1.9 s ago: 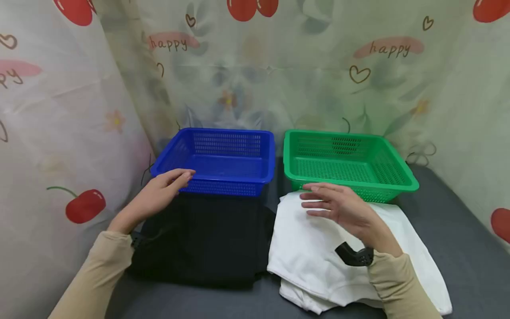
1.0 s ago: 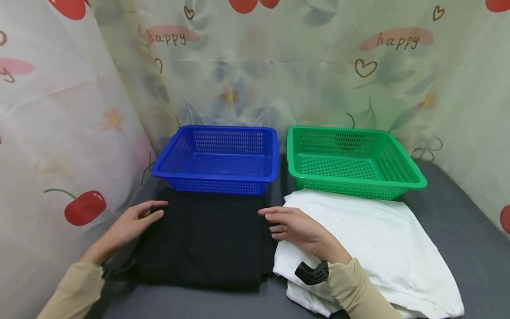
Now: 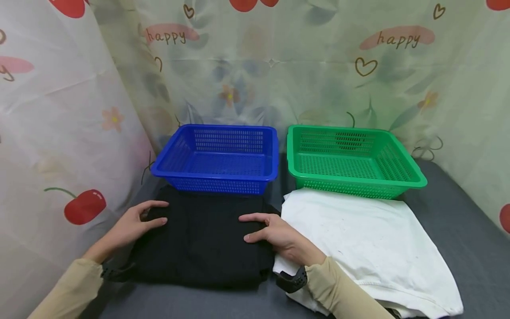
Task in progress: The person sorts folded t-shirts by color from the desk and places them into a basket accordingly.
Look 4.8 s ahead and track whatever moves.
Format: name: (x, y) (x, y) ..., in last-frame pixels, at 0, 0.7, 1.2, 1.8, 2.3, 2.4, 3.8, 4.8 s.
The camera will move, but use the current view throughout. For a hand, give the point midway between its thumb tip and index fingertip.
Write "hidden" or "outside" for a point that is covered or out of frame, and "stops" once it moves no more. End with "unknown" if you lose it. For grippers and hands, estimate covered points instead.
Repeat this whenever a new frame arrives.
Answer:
folded black t-shirt: (206, 237) (204, 236) (203, 234) (206, 237) (206, 237) (206, 237) (216, 150) (221, 160)
left hand: (173, 209) (172, 210) (167, 208) (172, 213) (176, 213) (175, 213) (176, 136) (180, 139)
right hand: (241, 227) (243, 226) (262, 217) (259, 209) (246, 219) (246, 220) (263, 134) (260, 150)

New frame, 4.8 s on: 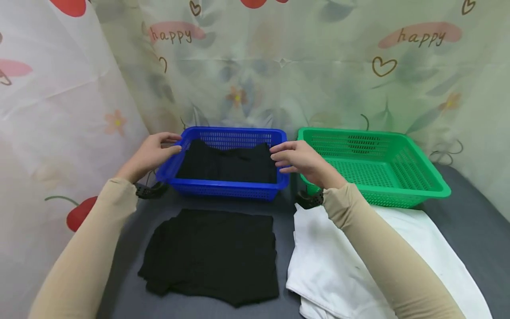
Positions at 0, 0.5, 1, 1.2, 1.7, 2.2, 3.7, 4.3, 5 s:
folded black t-shirt: (215, 254) (215, 254) (215, 254) (215, 254) (217, 255) (220, 251) (226, 227) (234, 187) (237, 160)
left hand: (186, 143) (188, 189) (183, 212) (184, 216) (192, 221) (194, 218) (186, 201) (195, 172) (202, 141)
right hand: (271, 155) (275, 190) (266, 214) (264, 215) (254, 231) (257, 229) (272, 207) (278, 171) (276, 146)

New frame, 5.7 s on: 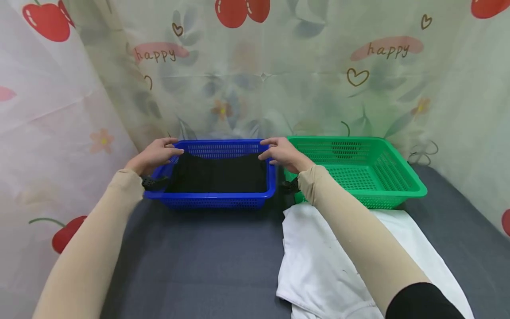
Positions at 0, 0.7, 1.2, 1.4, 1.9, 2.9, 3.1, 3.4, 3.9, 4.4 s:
folded white t-shirt: (347, 268) (347, 268) (347, 268) (347, 268) (347, 268) (378, 273) (378, 274) (378, 274) (379, 279) (382, 280)
left hand: (185, 145) (261, 196) (284, 229) (289, 231) (292, 230) (302, 233) stops
right hand: (260, 150) (314, 173) (381, 210) (399, 218) (417, 232) (410, 238) (410, 246) (411, 242) (407, 237) (408, 239)

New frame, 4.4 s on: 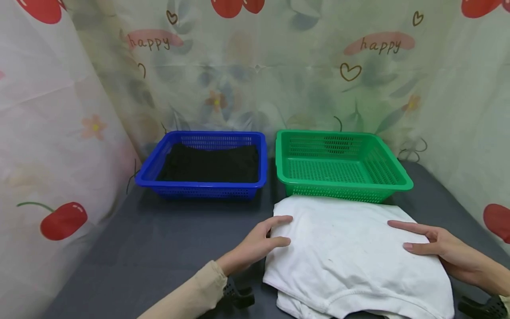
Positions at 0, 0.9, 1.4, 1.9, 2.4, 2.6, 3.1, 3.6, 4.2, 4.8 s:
folded white t-shirt: (352, 253) (374, 257) (375, 258) (374, 259) (381, 246) (384, 225) (359, 151) (349, 147) (345, 166) (345, 166)
left hand: (291, 225) (309, 232) (316, 226) (318, 234) (311, 219) (307, 201) (299, 142) (301, 136) (310, 154) (296, 201)
right hand: (393, 231) (411, 228) (410, 236) (411, 244) (429, 229) (433, 203) (401, 134) (378, 131) (376, 153) (381, 210)

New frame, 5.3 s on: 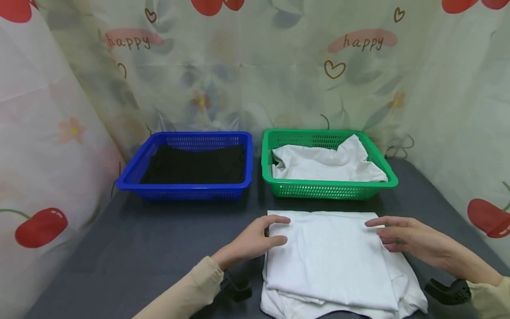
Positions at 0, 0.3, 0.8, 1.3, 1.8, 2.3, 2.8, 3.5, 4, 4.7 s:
folded white t-shirt: (330, 258) (330, 258) (331, 258) (331, 258) (332, 259) (332, 258) (332, 257) (331, 257) (335, 249) (333, 174)
left hand: (288, 226) (294, 233) (295, 228) (286, 217) (292, 229) (293, 236) (292, 236) (292, 232) (294, 223) (285, 157)
right hand: (367, 227) (364, 236) (357, 243) (357, 244) (357, 245) (355, 242) (354, 240) (352, 240) (362, 229) (370, 162)

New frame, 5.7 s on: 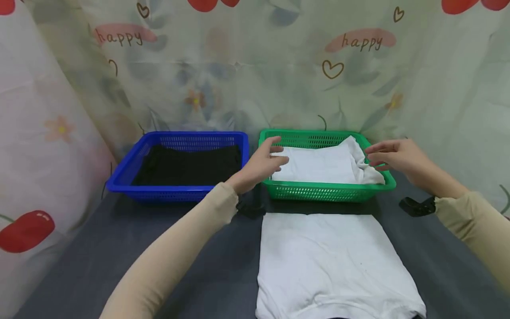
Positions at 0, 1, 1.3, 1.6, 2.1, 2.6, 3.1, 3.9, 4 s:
folded white t-shirt: (333, 264) (333, 264) (333, 264) (334, 267) (334, 268) (334, 268) (335, 268) (334, 253) (334, 241)
left hand: (285, 148) (262, 224) (262, 227) (271, 228) (290, 236) (287, 243) (287, 243) (282, 218) (280, 210)
right hand: (361, 155) (380, 234) (370, 236) (363, 246) (360, 248) (358, 249) (359, 249) (372, 229) (373, 219)

